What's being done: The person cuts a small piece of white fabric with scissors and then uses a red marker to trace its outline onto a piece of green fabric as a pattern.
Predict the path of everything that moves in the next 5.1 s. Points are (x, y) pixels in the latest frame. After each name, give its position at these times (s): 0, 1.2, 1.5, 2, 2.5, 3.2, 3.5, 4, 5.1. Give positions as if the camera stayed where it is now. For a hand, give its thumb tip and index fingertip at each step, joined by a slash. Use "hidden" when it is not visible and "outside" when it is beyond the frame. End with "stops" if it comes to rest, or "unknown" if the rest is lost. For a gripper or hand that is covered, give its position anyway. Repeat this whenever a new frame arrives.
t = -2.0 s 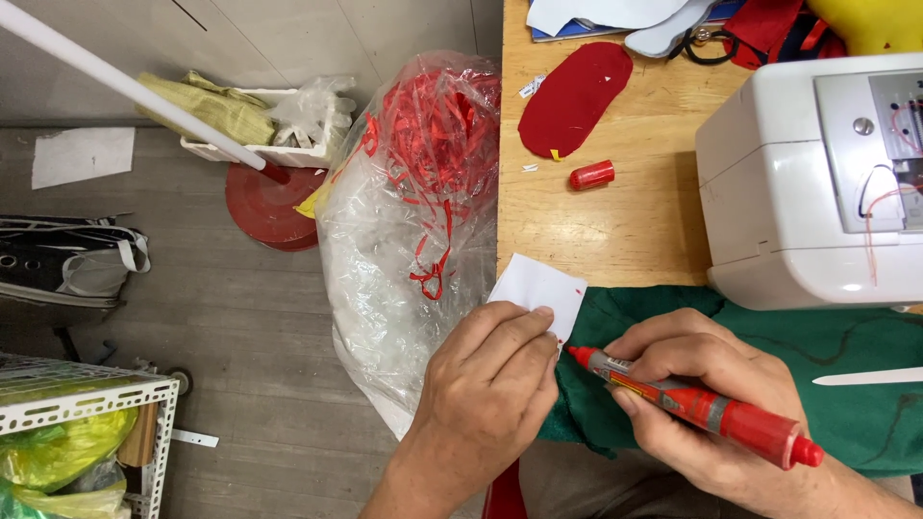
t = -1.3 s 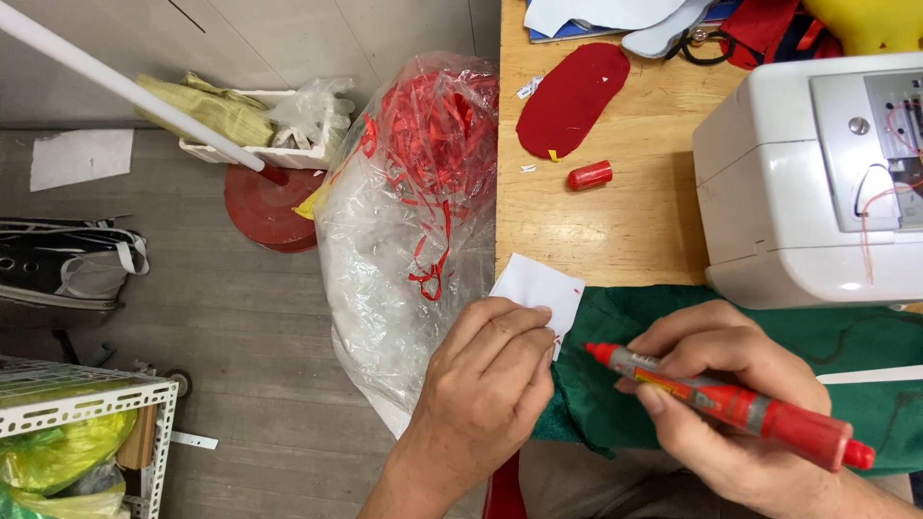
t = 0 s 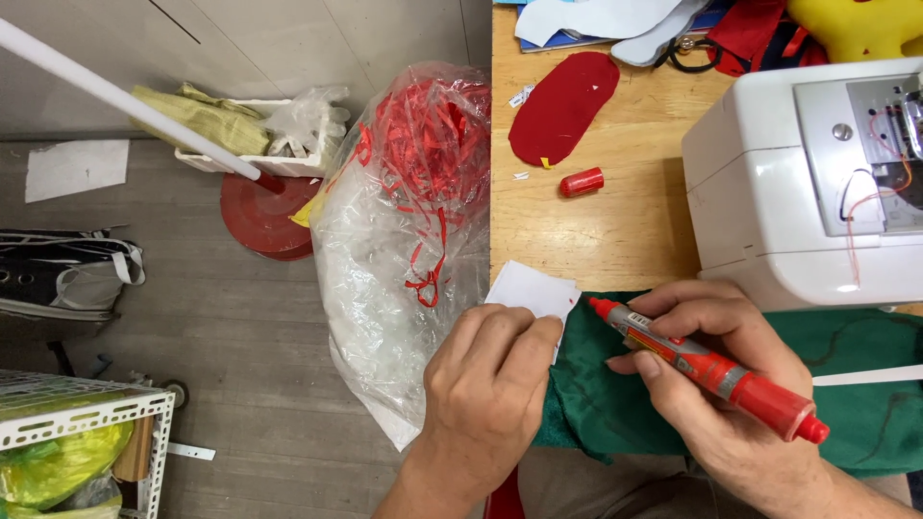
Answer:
red marker: (707, 369) (716, 368) (704, 360) (692, 365) (684, 360) (689, 361) (679, 361) (697, 366) (717, 367)
left hand: (526, 326)/(551, 324) (543, 318)/(551, 303) (535, 329)/(560, 306) (545, 326)/(560, 305) (542, 330)/(562, 305) (546, 329)/(561, 302) (546, 329)/(563, 300) (547, 328)/(563, 297) (555, 330)/(554, 287)
right hand: (644, 364)/(661, 335) (649, 357)/(670, 328) (642, 347)/(662, 324) (629, 358)/(650, 332) (619, 355)/(636, 329) (621, 354)/(638, 331) (617, 353)/(631, 330) (624, 353)/(642, 335) (643, 353)/(666, 333)

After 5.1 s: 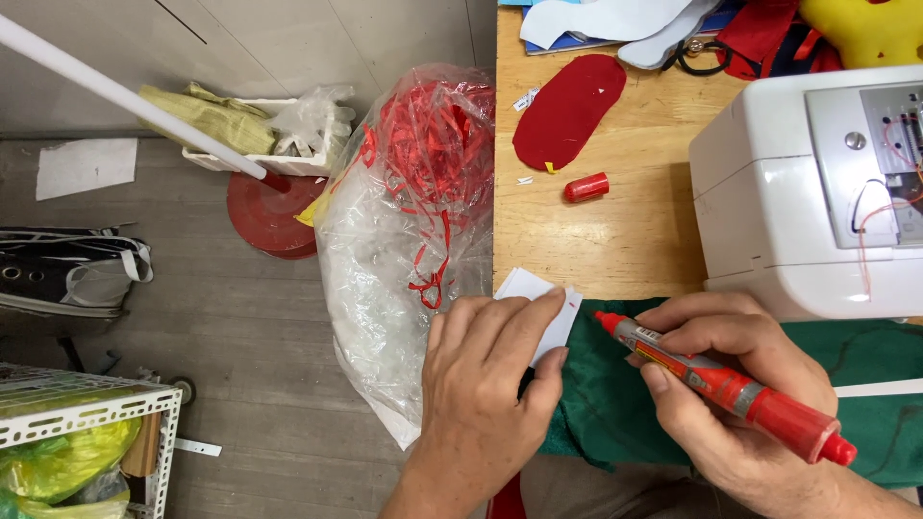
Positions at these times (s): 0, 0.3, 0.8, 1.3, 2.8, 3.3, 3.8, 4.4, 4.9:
red marker: (723, 385) (721, 385) (718, 388) (672, 413) (630, 408) (617, 407) (605, 402) (603, 391) (601, 388)
small white fabric piece: (541, 307) (539, 307) (536, 310) (537, 331) (547, 312) (551, 306) (574, 298) stops
left hand: (557, 343)/(556, 299) (569, 359)/(554, 330) (579, 366)/(561, 328) (533, 339)/(535, 318) (537, 343)/(554, 332) (537, 343)/(557, 327) (548, 340)/(567, 321) stops
right hand: (647, 369)/(670, 349) (646, 369)/(668, 350) (643, 372)/(664, 354) (621, 422)/(608, 384) (611, 434)/(589, 391) (606, 452)/(582, 401) (614, 417)/(580, 405) stops

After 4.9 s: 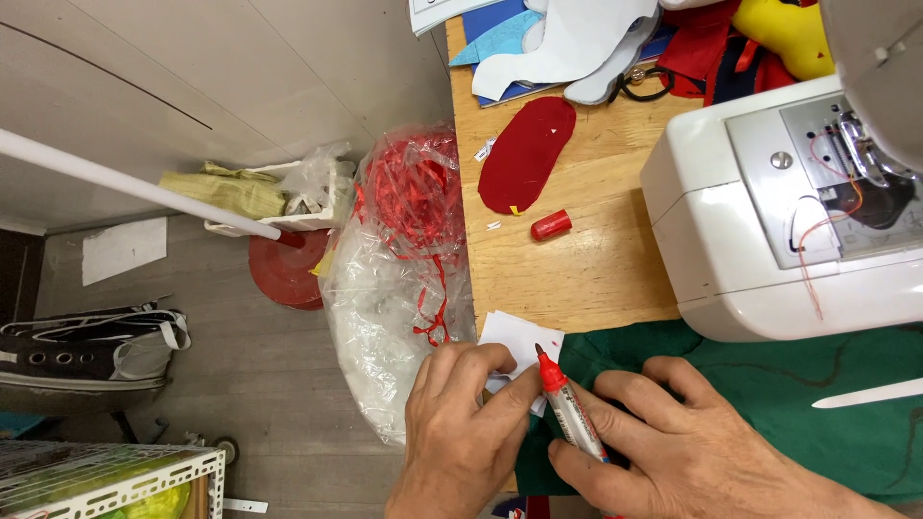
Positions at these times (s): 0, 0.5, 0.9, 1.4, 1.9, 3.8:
red marker: (575, 425) (627, 428) (612, 411) (611, 412) (611, 413) outside
small white fabric piece: (521, 347) (517, 357) (504, 374) (501, 373) (496, 372) (648, 504)
left hand: (522, 381)/(540, 367) (512, 389)/(542, 366) (503, 402)/(535, 380) (494, 403)/(526, 388) (508, 445)/(519, 393) outside
right hand: (585, 452)/(557, 449) (622, 460)/(589, 420) (630, 426)/(569, 403) (622, 421)/(570, 402) (620, 419)/(573, 404) outside

